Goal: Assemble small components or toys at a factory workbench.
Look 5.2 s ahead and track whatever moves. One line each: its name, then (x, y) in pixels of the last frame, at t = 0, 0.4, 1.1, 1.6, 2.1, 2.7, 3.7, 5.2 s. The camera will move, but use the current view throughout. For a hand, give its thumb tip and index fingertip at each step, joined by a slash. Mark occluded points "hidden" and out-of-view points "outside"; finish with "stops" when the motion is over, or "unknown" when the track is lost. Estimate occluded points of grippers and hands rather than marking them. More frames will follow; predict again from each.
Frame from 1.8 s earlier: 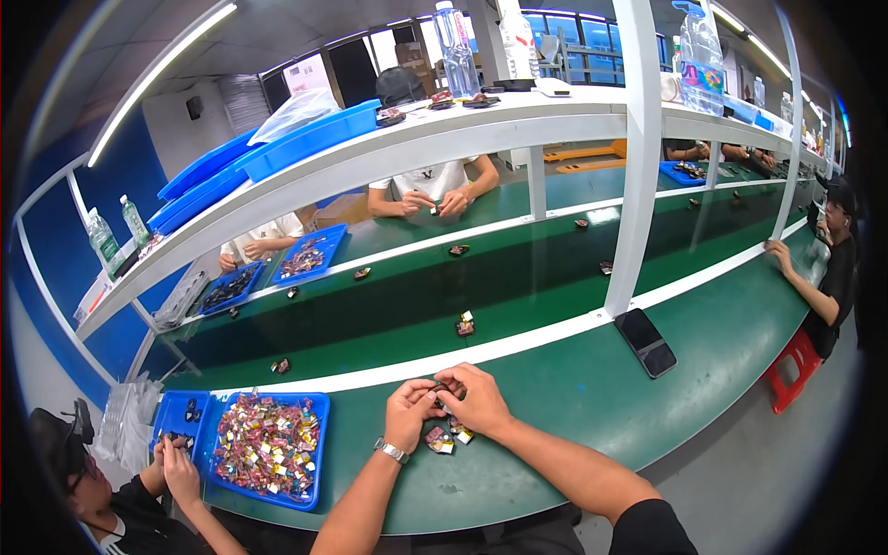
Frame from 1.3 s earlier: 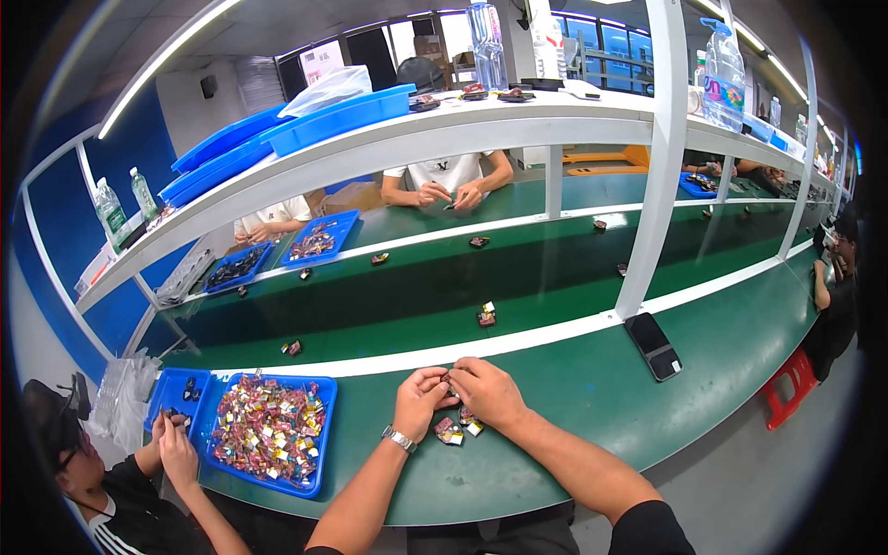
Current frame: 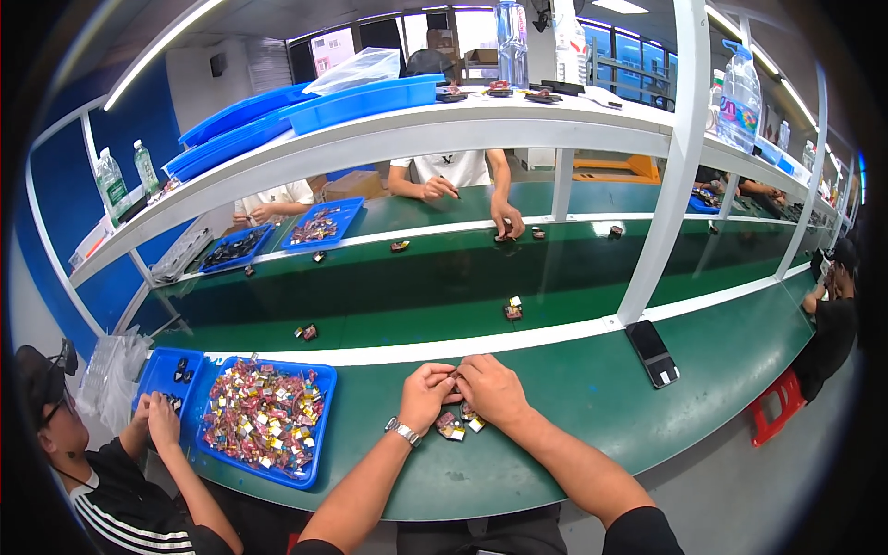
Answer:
small black housing with red circuit board and battery: (455, 380) (461, 379) (451, 377) (472, 371) (486, 369) (503, 317) (580, 303) (580, 303)
small black housing with red circuit board and battery: (513, 311) (513, 311) (513, 311) (513, 311) (513, 311) (513, 311) (444, 405) (463, 393)
right hand: (463, 382)/(465, 375) (465, 384)/(463, 374) (463, 381)/(465, 377) (463, 386)/(462, 376) (459, 386)/(460, 377) (491, 311)/(499, 307) (470, 387)/(453, 355) (465, 388)/(465, 382)

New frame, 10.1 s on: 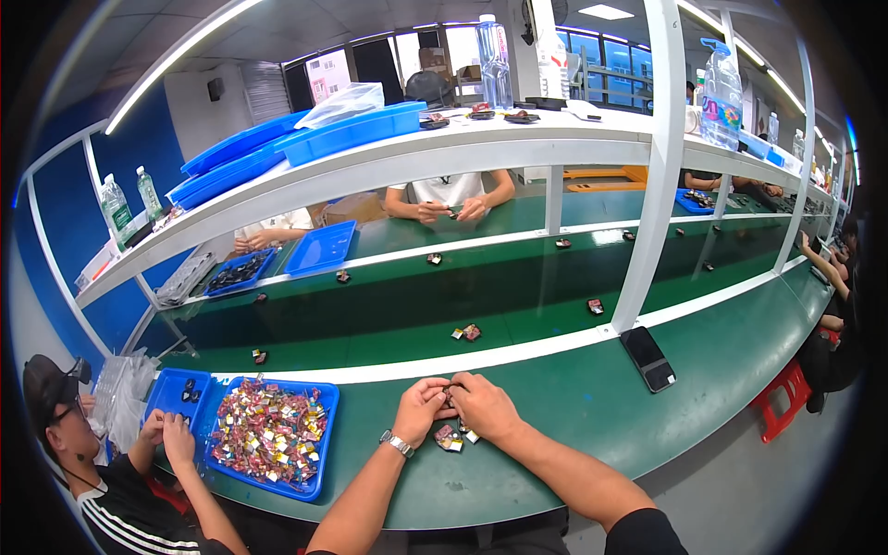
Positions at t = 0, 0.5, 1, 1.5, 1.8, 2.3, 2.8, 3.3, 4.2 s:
small black housing with red circuit board and loose battery: (469, 333) (469, 333) (469, 333) (469, 333) (469, 333) (469, 333) (469, 333) (469, 333) (529, 321)
right hand: (456, 399)/(456, 394) (455, 398)/(456, 392) (452, 395)/(453, 391) (451, 399)/(453, 395) (451, 399)/(455, 394) (452, 396)/(456, 391) (454, 397)/(457, 391) (461, 401)/(460, 395) (515, 330)/(521, 311)

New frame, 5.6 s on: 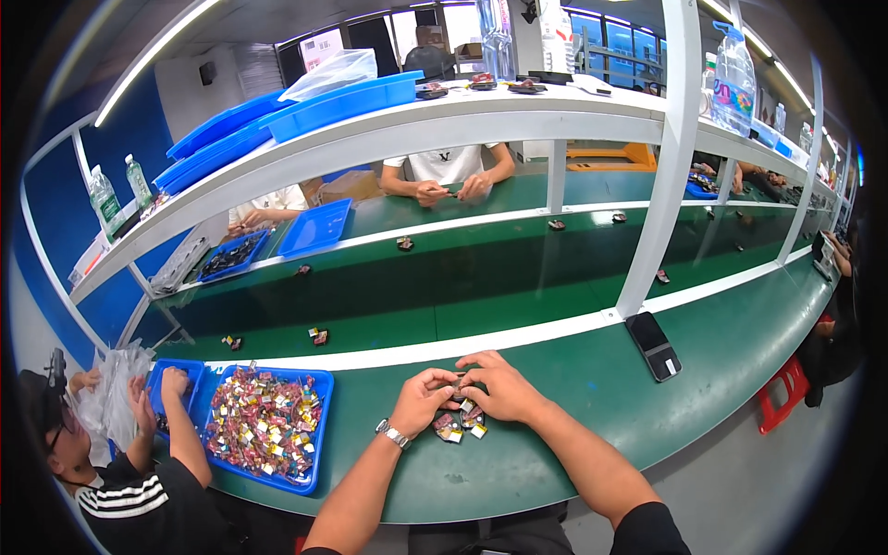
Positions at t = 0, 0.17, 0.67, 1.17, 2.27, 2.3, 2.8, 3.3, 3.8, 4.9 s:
small black housing with red circuit board and battery: (459, 388) (464, 382) (465, 380) (466, 382) (456, 386) (456, 386) (455, 384) (458, 385) (463, 379) (544, 285)
left hand: (451, 389)/(455, 383) (448, 388)/(452, 382) (443, 385)/(448, 371) (444, 384)/(447, 372) (444, 382)/(447, 370) (444, 382)/(447, 370) (443, 383)/(446, 371) (444, 385)/(448, 372) (439, 382)/(440, 369) (437, 382)/(441, 372)
right hand: (466, 393)/(463, 389) (463, 393)/(462, 388) (456, 392)/(453, 385) (452, 395)/(447, 385) (458, 390)/(456, 382) (457, 390)/(456, 382) (456, 388)/(456, 379) (456, 387)/(456, 380) (455, 389)/(451, 377) (506, 351)/(522, 336)

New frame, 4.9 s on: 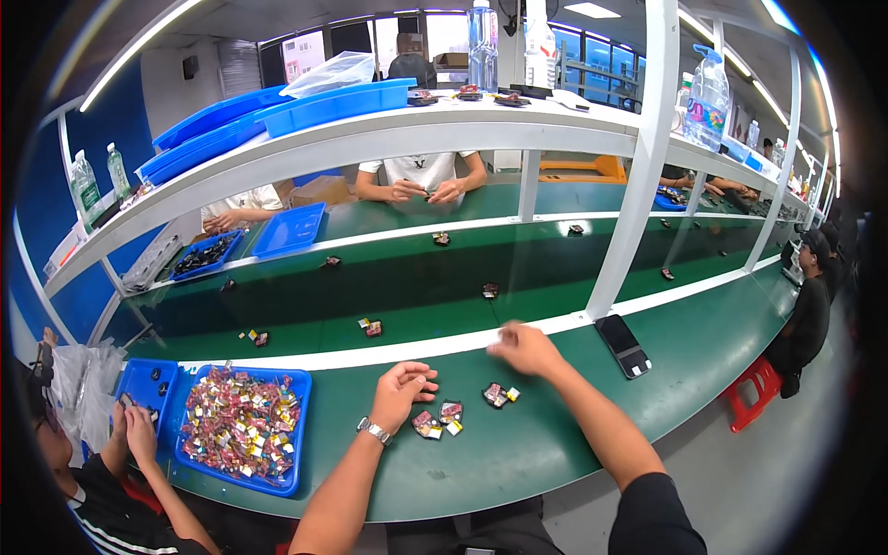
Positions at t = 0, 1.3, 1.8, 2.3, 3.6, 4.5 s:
small black housing with red circuit board and loose battery: (497, 395) (438, 375) stops
right hand: (490, 349)/(505, 336) (452, 381)/(445, 371) (446, 384)/(443, 377) stops

